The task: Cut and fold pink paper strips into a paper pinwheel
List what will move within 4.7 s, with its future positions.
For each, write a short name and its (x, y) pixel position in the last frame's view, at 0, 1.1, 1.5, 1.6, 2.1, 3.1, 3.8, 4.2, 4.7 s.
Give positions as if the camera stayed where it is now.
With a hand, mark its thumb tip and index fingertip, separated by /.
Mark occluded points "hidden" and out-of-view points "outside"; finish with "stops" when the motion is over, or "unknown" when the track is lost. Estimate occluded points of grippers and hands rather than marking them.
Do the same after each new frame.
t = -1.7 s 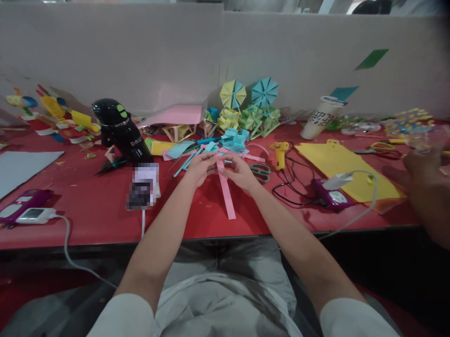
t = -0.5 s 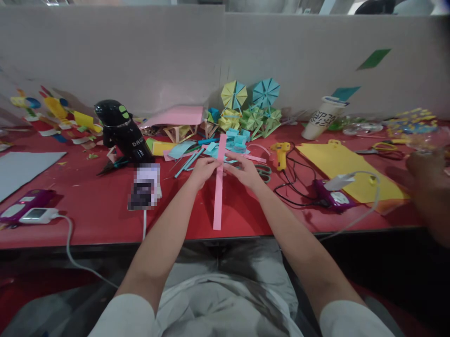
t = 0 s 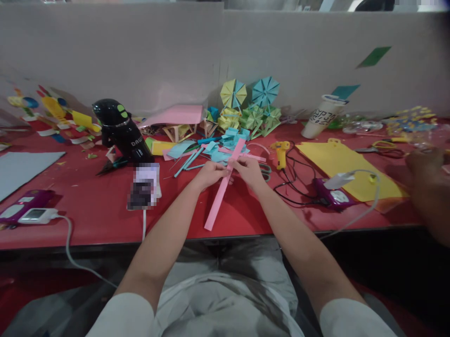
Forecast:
left hand: (233, 172)/(232, 175) (231, 166)/(230, 171) (229, 163)/(228, 165) (227, 164)/(227, 165) (227, 162)/(225, 163) (217, 155)/(216, 155) (214, 152)/(215, 157) (216, 152)/(215, 153) (213, 155)/(212, 154)
right hand: (227, 160)/(233, 169) (228, 162)/(226, 168) (228, 164)/(220, 163) (228, 164)/(219, 163) (227, 167)/(218, 164) (217, 174)/(219, 176) (217, 173)/(221, 178) stops

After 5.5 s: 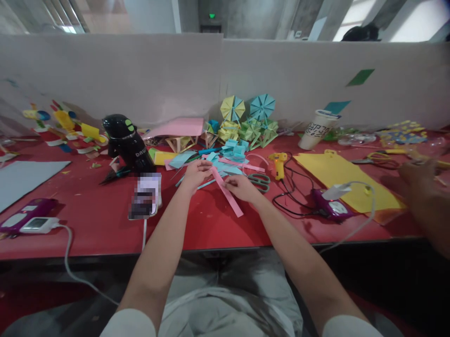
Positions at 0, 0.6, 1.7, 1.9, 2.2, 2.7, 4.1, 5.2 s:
pink paper strip: (224, 186) (217, 173) (224, 179) (223, 176) (219, 173) (224, 169) (216, 194) (224, 197)
left hand: (215, 171)/(212, 166) (208, 165)/(204, 161) (221, 167)/(219, 164) (220, 166)/(217, 163) (217, 161)/(211, 162) (216, 169)/(212, 163) (228, 175)/(226, 183) (227, 175)/(226, 181)
right hand: (221, 183)/(225, 190) (224, 179)/(229, 183) (218, 190)/(216, 167) (219, 188)/(217, 164) (223, 179)/(222, 160) (241, 163)/(243, 158) (226, 173)/(227, 176) (228, 173)/(228, 175)

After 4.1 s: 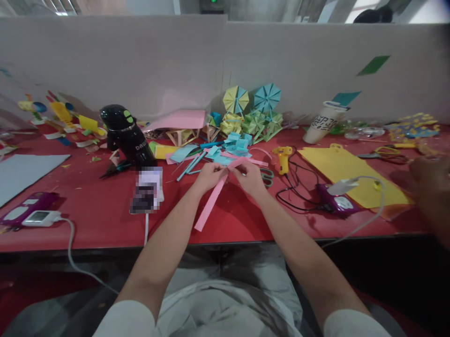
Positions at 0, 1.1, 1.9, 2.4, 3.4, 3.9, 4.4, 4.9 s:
pink paper strip: (218, 188) (226, 191) (229, 192) (228, 190) (226, 192) (229, 185) (230, 184) (223, 175)
left hand: (231, 169)/(228, 177) (229, 169)/(228, 175) (230, 164)/(226, 167) (233, 170)/(229, 169) (231, 168)/(225, 172) (223, 157)/(221, 160) (230, 165)/(228, 158) (216, 155)/(211, 151)
right hand: (229, 167)/(229, 170) (231, 167)/(230, 169) (232, 171)/(221, 167) (231, 165)/(227, 163) (228, 168)/(228, 170) (222, 174)/(225, 179) (226, 172)/(225, 175) (229, 170)/(228, 173)

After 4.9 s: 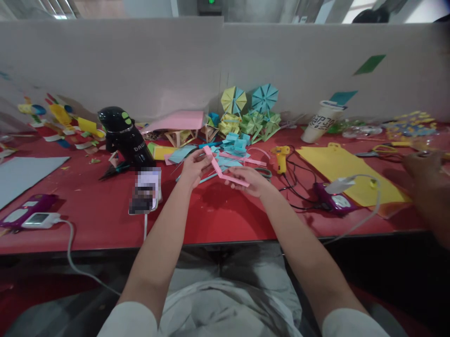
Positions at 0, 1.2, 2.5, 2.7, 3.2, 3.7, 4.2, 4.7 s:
pink paper strip: (221, 175) (225, 168) (223, 163) (223, 162) (221, 161) (221, 162) (222, 165) (221, 161)
left hand: (214, 155)/(210, 151) (227, 169)/(224, 164) (213, 156)/(213, 159) (213, 156)/(213, 159) (212, 156)/(212, 158) (214, 159)/(215, 160) (215, 162)/(216, 160) (221, 167)/(216, 162)
right hand: (227, 170)/(226, 173) (224, 171)/(228, 174) (228, 164)/(228, 171) (228, 163)/(228, 171) (232, 159)/(230, 170) (230, 164)/(232, 166) (227, 169)/(225, 164) (230, 162)/(227, 164)

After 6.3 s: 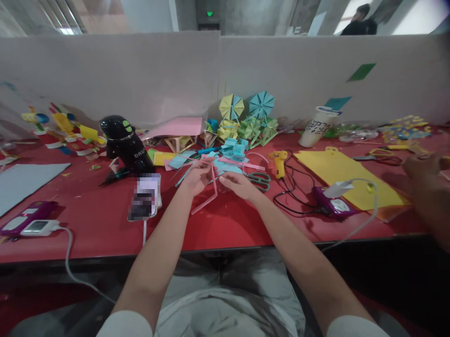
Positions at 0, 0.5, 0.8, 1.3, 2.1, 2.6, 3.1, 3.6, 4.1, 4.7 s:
pink paper strip: (214, 185) (211, 177) (214, 171) (212, 169) (225, 189) (228, 192) (225, 191) (218, 192) (221, 195) (221, 196)
left hand: (213, 167)/(212, 160) (212, 165)/(218, 159) (211, 162)/(218, 161) (218, 164)/(215, 162) (227, 173)/(224, 171) (228, 177)/(228, 172) (227, 176)/(225, 170) (223, 175)/(221, 172) (226, 175)/(221, 169) (222, 169)/(218, 166)
right hand: (218, 180)/(219, 183) (211, 192)/(216, 192) (214, 186)/(220, 187) (215, 183)/(219, 185) (221, 175)/(224, 176) (224, 176)/(225, 175) (224, 176)/(227, 172) (223, 176)/(226, 173) (224, 174)/(225, 171) (219, 184)/(222, 177)

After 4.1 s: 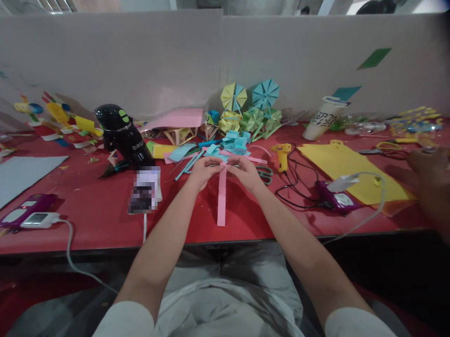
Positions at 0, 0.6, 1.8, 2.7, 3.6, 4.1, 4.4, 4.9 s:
pink paper strip: (222, 188) (222, 190) (222, 188) (228, 183) (223, 168) (222, 163) stops
left hand: (227, 168)/(222, 162) (223, 162)/(219, 159) (218, 159)/(218, 156) (223, 156)/(221, 156) (212, 151)/(206, 148) (217, 154)/(210, 150) (222, 160)/(215, 153) (221, 161)/(216, 154)
right hand: (225, 167)/(227, 164) (219, 177)/(223, 170) (216, 180)/(221, 173) (223, 171)/(227, 167) (227, 169)/(225, 167) (227, 165)/(228, 165) stops

